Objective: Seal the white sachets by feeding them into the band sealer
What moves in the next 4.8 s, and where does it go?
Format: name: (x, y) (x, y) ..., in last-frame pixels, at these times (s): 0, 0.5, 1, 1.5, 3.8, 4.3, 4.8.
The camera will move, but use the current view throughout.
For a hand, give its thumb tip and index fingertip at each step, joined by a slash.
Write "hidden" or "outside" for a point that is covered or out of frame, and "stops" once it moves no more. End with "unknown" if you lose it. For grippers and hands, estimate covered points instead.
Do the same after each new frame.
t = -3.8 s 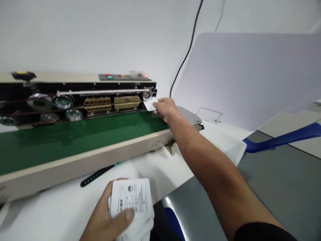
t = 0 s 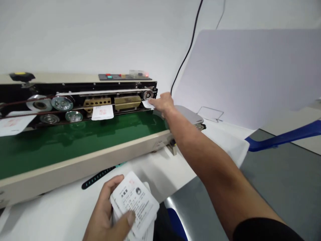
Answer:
stack of white sachets: (134, 208) (126, 201) (126, 197) (126, 193) (130, 216) (123, 203) (117, 192)
white sachet: (149, 104) (136, 109) (136, 109) (136, 109) (136, 109) hidden hidden
white sachet: hidden (131, 182) (167, 105) (146, 105) stops
white sachet: hidden hidden hidden (122, 182) (138, 109) stops
white sachet: hidden hidden hidden hidden (129, 181) (168, 105) (144, 105)
left hand: (133, 199)/(119, 177) (130, 186)/(115, 167) unknown
right hand: (150, 99)/(159, 95) (132, 184)/(131, 172) (169, 104)/(173, 102) (152, 103)/(159, 99) (132, 175)/(126, 152) (171, 105)/(175, 99) (147, 104)/(155, 94)

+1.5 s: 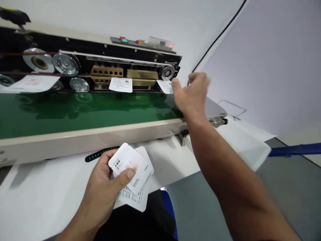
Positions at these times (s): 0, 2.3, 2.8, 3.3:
stack of white sachets: (132, 177) (135, 202) (128, 187) (122, 175)
white sachet: (130, 167) (161, 85) stops
white sachet: hidden (136, 167) (192, 90) (163, 85)
left hand: (135, 164)/(122, 151) (137, 172)/(117, 145) unknown
right hand: (174, 84)/(184, 80) (142, 162)/(137, 137) (197, 90)/(203, 82) (169, 84)/(181, 72)

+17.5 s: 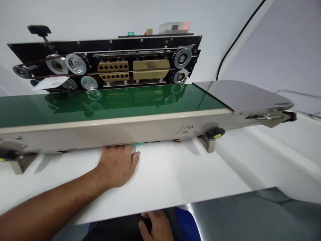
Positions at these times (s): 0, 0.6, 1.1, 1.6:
teal smartwatch with black strap: (138, 144) (138, 150) (136, 162) (136, 164)
left hand: (137, 153)/(131, 146) (135, 161)/(134, 145) (129, 176)/(127, 154) (132, 171)/(132, 152)

